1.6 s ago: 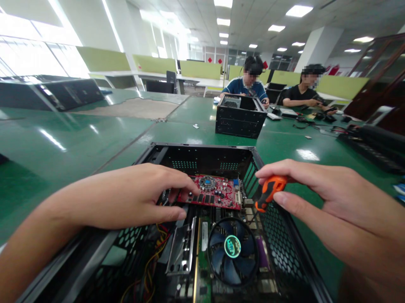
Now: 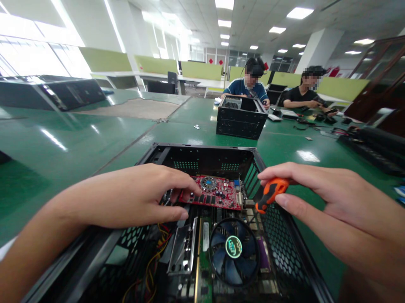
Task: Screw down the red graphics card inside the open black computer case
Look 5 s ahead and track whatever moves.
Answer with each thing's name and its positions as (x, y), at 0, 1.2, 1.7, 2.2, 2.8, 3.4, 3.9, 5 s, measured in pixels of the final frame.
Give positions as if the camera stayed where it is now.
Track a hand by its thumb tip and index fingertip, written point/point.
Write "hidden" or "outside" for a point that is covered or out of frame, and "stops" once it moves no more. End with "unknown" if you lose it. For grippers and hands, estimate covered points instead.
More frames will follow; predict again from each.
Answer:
orange and black screwdriver: (266, 197) hidden hidden (217, 252) (223, 201) (224, 200) (226, 204) (265, 198)

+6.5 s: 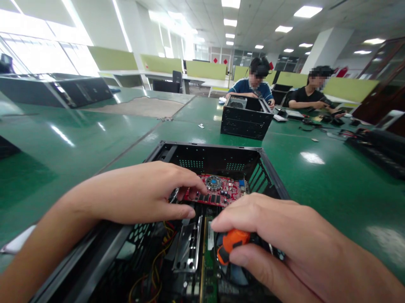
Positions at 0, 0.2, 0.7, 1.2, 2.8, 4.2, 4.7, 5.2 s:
orange and black screwdriver: (230, 247) (237, 249) (235, 267) (239, 195) (277, 197) hidden (236, 260) (233, 260)
right hand: (220, 230)/(201, 242) (241, 227)/(212, 239) (210, 300)/(218, 281) (250, 193)/(222, 191) (276, 196)/(252, 187) unknown

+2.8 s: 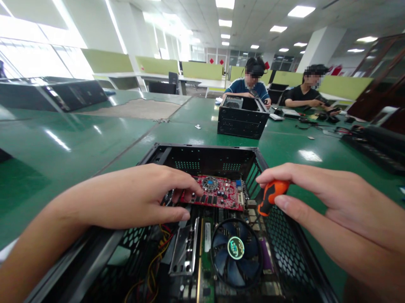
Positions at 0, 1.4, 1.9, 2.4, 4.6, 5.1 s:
orange and black screwdriver: (269, 198) hidden (225, 265) (223, 264) hidden hidden

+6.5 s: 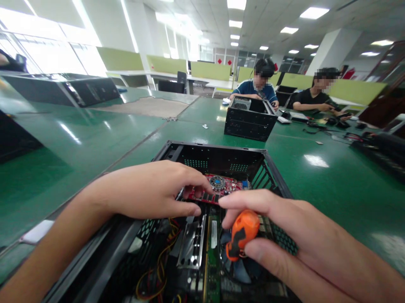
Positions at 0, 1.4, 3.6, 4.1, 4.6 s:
orange and black screwdriver: (240, 235) (243, 199) hidden hidden (280, 197)
right hand: (246, 225)/(211, 221) (252, 195)/(224, 188) unknown

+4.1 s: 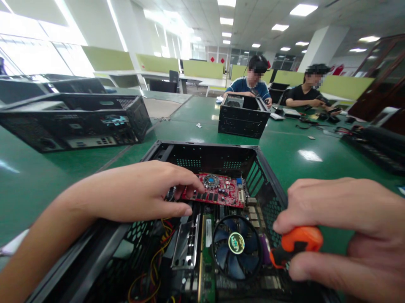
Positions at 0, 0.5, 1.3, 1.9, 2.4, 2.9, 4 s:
orange and black screwdriver: hidden (266, 193) (234, 191) (232, 198) (234, 251) hidden (225, 256)
left hand: (190, 210)/(197, 203) (189, 211)/(197, 204) (187, 212)/(201, 204) (187, 211)/(203, 201) stops

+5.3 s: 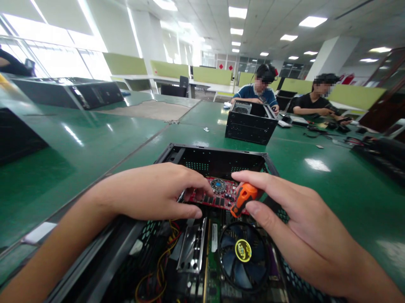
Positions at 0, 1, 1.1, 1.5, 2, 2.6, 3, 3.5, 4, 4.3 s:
orange and black screwdriver: (243, 199) (244, 210) (244, 204) (245, 242) (241, 253) (241, 249) (243, 193) (241, 197) (247, 199) (246, 202)
right hand: (252, 195)/(225, 184) (240, 206)/(237, 214) (241, 204)/(233, 209) (253, 224)/(224, 233) (250, 241)/(220, 252) (241, 246)/(204, 238) (254, 194)/(234, 187) (250, 192)/(227, 190) (245, 195)/(241, 199) (257, 210)/(228, 199)

